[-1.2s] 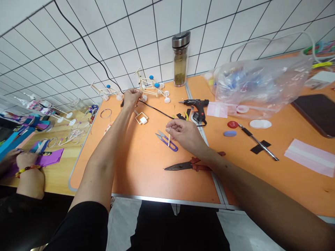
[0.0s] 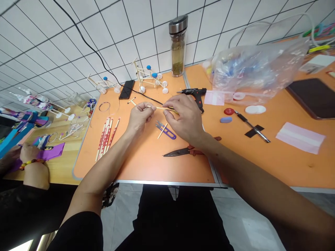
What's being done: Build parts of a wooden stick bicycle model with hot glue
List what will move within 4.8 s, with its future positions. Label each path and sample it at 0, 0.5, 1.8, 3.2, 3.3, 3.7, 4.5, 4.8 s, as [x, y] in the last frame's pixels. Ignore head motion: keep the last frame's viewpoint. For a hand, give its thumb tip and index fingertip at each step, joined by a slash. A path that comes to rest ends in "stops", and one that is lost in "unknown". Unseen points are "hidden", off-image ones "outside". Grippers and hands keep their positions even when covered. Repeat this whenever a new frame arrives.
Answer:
red-handled pliers: [189, 150] [189, 150] [189, 150] [160, 112] [162, 112] [160, 110] stops
thin wooden stick: [164, 108] [159, 113] [164, 114] [138, 89] [138, 90] [157, 95] stops
left hand: [158, 107]/[152, 110] [164, 113]/[158, 116] [155, 119]/[156, 121] [136, 102]/[136, 106] [136, 103]/[137, 106] [148, 107]/[147, 112] [149, 111]/[150, 111] [150, 111]/[149, 112]
right hand: [168, 110]/[162, 109] [166, 114]/[163, 116] [178, 123]/[172, 113] [159, 122]/[160, 121] [162, 121]/[161, 119] [163, 120]/[159, 116] [164, 120]/[161, 111] [164, 120]/[160, 113]

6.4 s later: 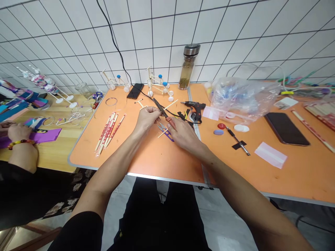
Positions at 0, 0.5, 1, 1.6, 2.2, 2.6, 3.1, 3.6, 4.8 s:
red-handled pliers: [165, 114] [164, 114] [165, 118] [165, 143] [165, 150] [169, 150] [174, 141] [170, 145] [180, 150]
thin wooden stick: [163, 132] [163, 132] [163, 132] [163, 132] [163, 132] [163, 132] [163, 132] [159, 135] [157, 120]
thin wooden stick: [170, 105] [170, 105] [170, 109] [164, 135] hidden hidden hidden hidden hidden
left hand: [160, 114]/[161, 116] [160, 114]/[160, 116] [161, 118]/[160, 118] [160, 140]/[157, 142] [158, 149]/[155, 150] [153, 148]/[151, 152] [135, 130]/[136, 132] [164, 131]/[157, 137] [161, 119]/[160, 120]
right hand: [169, 124]/[165, 122] [169, 124]/[166, 122] [168, 126]/[169, 128] [168, 150]/[171, 155] [168, 156]/[171, 162] [171, 153]/[175, 156] [178, 144]/[180, 146] [176, 147]/[177, 146] [195, 133]/[188, 133]

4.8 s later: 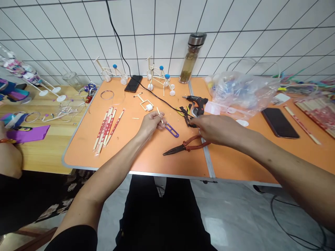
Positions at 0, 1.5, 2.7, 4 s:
thin wooden stick: [160, 116] [156, 113] [165, 107] [165, 107]
thin wooden stick: hidden [162, 93] [169, 106] [169, 107]
left hand: [164, 114]/[163, 116] [161, 110]/[161, 115] [172, 105]/[169, 109] [167, 103]/[163, 107]
right hand: [200, 128]/[191, 128] [170, 97]/[170, 96] [177, 110]/[174, 110] [173, 110]/[175, 108]

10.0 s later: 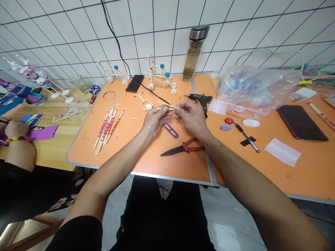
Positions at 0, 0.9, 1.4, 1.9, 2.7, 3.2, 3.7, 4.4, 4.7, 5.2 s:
thin wooden stick: [165, 109] [166, 111] [167, 113] [177, 97] [177, 100] [167, 114] [166, 110] [165, 109] [165, 108] [162, 111]
thin wooden stick: [167, 104] [167, 109] [167, 111] [178, 95] [178, 98] [167, 113] [166, 108] [165, 108] [165, 107] [162, 109]
left hand: [170, 106]/[169, 107] [172, 106]/[168, 114] [134, 116]/[136, 117] [156, 112]/[158, 113] [167, 102]/[171, 91] [162, 115]/[161, 121] [162, 106]/[157, 115] [161, 104]/[157, 114] [158, 100]/[159, 113] [159, 104]/[154, 117]
right hand: [172, 106]/[174, 110] [171, 116]/[171, 119] [175, 115]/[174, 117] [185, 103]/[183, 105] [186, 105]/[185, 107] [173, 116]/[173, 118] [172, 101]/[175, 113] [174, 101]/[176, 112] [172, 106]/[176, 113] [170, 113]/[174, 119]

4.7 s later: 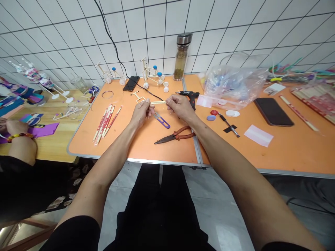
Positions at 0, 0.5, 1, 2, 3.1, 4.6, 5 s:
thin wooden stick: [158, 103] [154, 104] [163, 98] [153, 111] stops
thin wooden stick: [158, 102] [154, 102] [162, 95] [151, 109] stops
chopsticks in red-printed wrapper: [113, 121] [113, 121] [113, 121] [113, 121] [113, 121] hidden [144, 95]
left hand: [151, 94]/[153, 107] [152, 98]/[149, 110] [152, 104]/[153, 104] [151, 111]/[154, 114] [151, 110]/[154, 113] unknown
right hand: [163, 99]/[167, 106] [162, 106]/[166, 111] [173, 99]/[175, 105] [177, 107]/[173, 108] [190, 98]/[188, 100] [182, 98]/[181, 101] [153, 109]/[157, 117]

